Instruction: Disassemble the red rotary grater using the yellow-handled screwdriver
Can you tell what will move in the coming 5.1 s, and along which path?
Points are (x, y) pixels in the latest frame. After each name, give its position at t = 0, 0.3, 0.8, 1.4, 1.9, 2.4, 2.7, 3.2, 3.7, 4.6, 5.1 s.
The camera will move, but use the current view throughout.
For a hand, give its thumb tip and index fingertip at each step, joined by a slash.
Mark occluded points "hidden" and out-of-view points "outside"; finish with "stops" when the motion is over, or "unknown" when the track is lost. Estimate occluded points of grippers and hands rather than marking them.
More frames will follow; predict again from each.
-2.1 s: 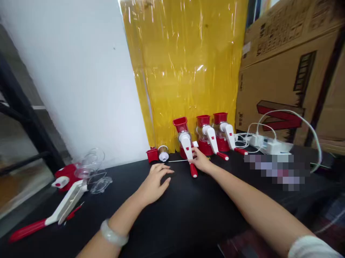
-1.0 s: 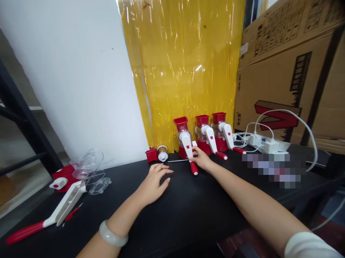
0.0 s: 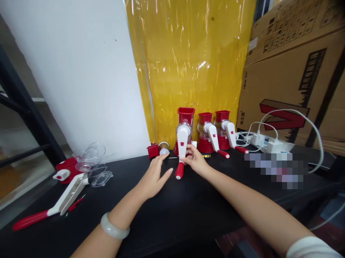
red grater base: (178, 150) (182, 156) (181, 159) (181, 162) (183, 161) (185, 167) (185, 168) (183, 169) (185, 173) (181, 180) (181, 180)
red food pusher: (186, 115) (179, 119) (175, 123) (180, 129) (179, 129) (179, 129) (179, 129) (181, 130) (184, 132) (180, 135) (169, 118)
white crank with red grip: (182, 149) (177, 154) (175, 158) (173, 163) (171, 164) (172, 166) (173, 167) (167, 166) (163, 160) (158, 165) (158, 165)
metal grating drum: hidden hidden hidden (183, 143) (184, 143) (185, 143) (185, 143) (185, 144) (186, 148) (180, 150) (180, 150)
clear plastic grater housing: (185, 130) (179, 134) (178, 137) (182, 142) (182, 142) (183, 142) (183, 142) (183, 144) (185, 147) (180, 146) (180, 146)
left hand: (171, 169)/(169, 155) (173, 174)/(171, 156) (174, 175)/(173, 155) (167, 178)/(173, 158) (170, 173)/(171, 159) (172, 177)/(171, 165) (172, 184)/(174, 166) (167, 179)/(167, 164) (158, 167)/(160, 157) (180, 129)/(180, 129) (164, 110)/(163, 115)
right hand: (179, 159)/(183, 149) (174, 166)/(178, 154) (172, 171)/(176, 158) (171, 175)/(175, 162) (170, 176)/(171, 163) (191, 145)/(194, 137) (187, 148)/(192, 136) (192, 143)/(194, 141) (197, 141)/(196, 150) (193, 146)/(185, 147) (193, 146)/(185, 147)

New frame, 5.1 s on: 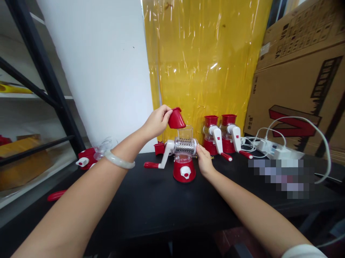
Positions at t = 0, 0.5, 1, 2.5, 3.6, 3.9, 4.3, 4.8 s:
red food pusher: (176, 119) (157, 134) (154, 152) hidden hidden hidden hidden hidden
white crank with red grip: (164, 161) (164, 161) (164, 161) (163, 153) (161, 151) stops
left hand: (171, 112)/(171, 116) (165, 127)/(151, 129) (160, 149)/(153, 150) (173, 141)/(172, 141) (165, 147)/(164, 142) stops
right hand: (197, 146)/(189, 147) (197, 146)/(191, 149) (197, 146)/(192, 150) (193, 148)/(187, 152) (201, 160)/(197, 158) (200, 162)/(195, 159) (195, 156)/(192, 154) (181, 159)/(180, 156)

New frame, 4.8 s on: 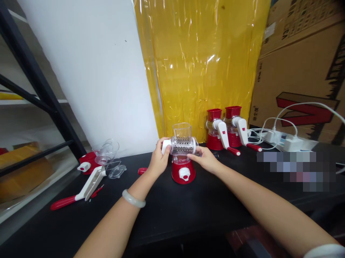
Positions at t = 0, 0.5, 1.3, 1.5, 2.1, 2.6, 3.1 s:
white crank with red grip: (164, 149) (163, 148) (164, 149) (163, 149) (163, 149) (133, 175) (151, 173)
left hand: (169, 145)/(168, 140) (168, 145)/(168, 141) (168, 146)/(168, 141) (167, 145)/(167, 141) (170, 146)/(168, 141) (140, 146)/(146, 154) (164, 160)/(164, 151)
right hand: (186, 157)/(185, 154) (187, 155)/(189, 156) (188, 155)/(190, 155) (188, 154)/(191, 156) (189, 154)/(192, 156) (190, 150)/(191, 150) (190, 154)/(191, 152)

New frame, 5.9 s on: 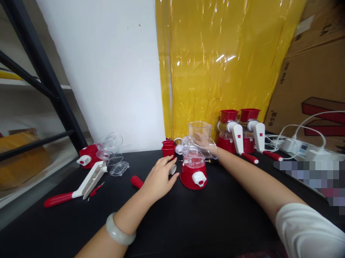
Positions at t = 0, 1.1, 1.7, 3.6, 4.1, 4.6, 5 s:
red grater base: (194, 176) (196, 176) (196, 177) hidden (68, 177) (65, 180) (65, 180)
white crank with red grip: (141, 185) (141, 185) (141, 185) (141, 185) (141, 185) (141, 185) (164, 172)
clear plastic grater housing: (198, 143) (198, 144) (201, 144) (218, 169) (205, 164) (201, 163) (199, 153)
left hand: (176, 173)/(177, 160) (189, 181)/(188, 163) (188, 179)/(185, 159) unknown
right hand: (189, 140)/(191, 138) (188, 136)/(190, 125) (204, 133)/(196, 115) (223, 158)/(196, 138) (207, 157)/(192, 139) (202, 153)/(191, 138) (198, 143)/(195, 128)

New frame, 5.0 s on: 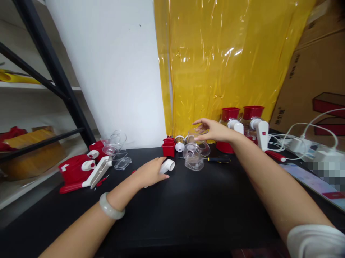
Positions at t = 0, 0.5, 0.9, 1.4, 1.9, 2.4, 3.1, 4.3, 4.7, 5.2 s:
white crank with red grip: (163, 168) (162, 167) (158, 167) (149, 163) (148, 159) (139, 161) (145, 161) (148, 167) (147, 168) (144, 174)
clear plastic grater housing: (195, 151) (208, 140) (207, 144) stops
yellow and black screwdriver: (206, 160) (206, 160) (206, 160) (206, 160) (205, 161) (190, 154) (192, 158) (191, 158) (192, 158) (191, 161)
left hand: (168, 178)/(169, 161) (165, 170)/(168, 163) (165, 163)/(164, 154) (162, 159)/(159, 151) (159, 160)/(160, 151) (148, 154)/(145, 139) (152, 157)/(152, 143) (154, 161)/(154, 150) (154, 160)/(154, 150) (155, 164)/(156, 155)
right hand: (194, 141)/(193, 127) (202, 133)/(207, 120) (202, 137)/(206, 126) (213, 140)/(217, 140) (213, 163)/(214, 162) (201, 159)/(199, 155) (203, 163)/(201, 159) (205, 154)/(209, 162) (206, 157)/(207, 161) (207, 162)/(203, 162)

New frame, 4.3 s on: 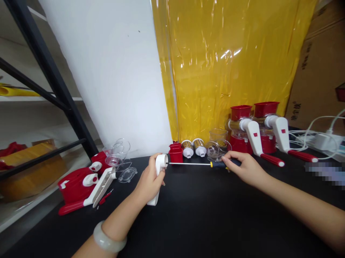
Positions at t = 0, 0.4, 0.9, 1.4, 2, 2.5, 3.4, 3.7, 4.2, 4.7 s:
white crank with red grip: (157, 179) (156, 180) (153, 188) (160, 183) (160, 186) (161, 185) (161, 189) (165, 186) (161, 188) (165, 189)
yellow and black screwdriver: (205, 164) (206, 164) (205, 168) (206, 165) (208, 165) (208, 164) (213, 166) (214, 163) (212, 165) (215, 163)
left hand: (162, 170)/(161, 157) (162, 169)/(161, 157) (164, 174)/(164, 163) (166, 173)/(165, 161) (167, 172)/(165, 162) (169, 171)/(165, 160) (170, 173)/(167, 161) (171, 175)/(169, 161) (168, 173)/(166, 161) (172, 175)/(170, 163)
right hand: (221, 159)/(226, 167) (223, 162)/(223, 167) (226, 168)/(220, 169) (221, 152)/(223, 163) (225, 158)/(233, 169) (226, 155)/(230, 164) (236, 160)/(238, 166) (233, 144)/(233, 155) (233, 156)/(242, 168) (239, 148)/(237, 153)

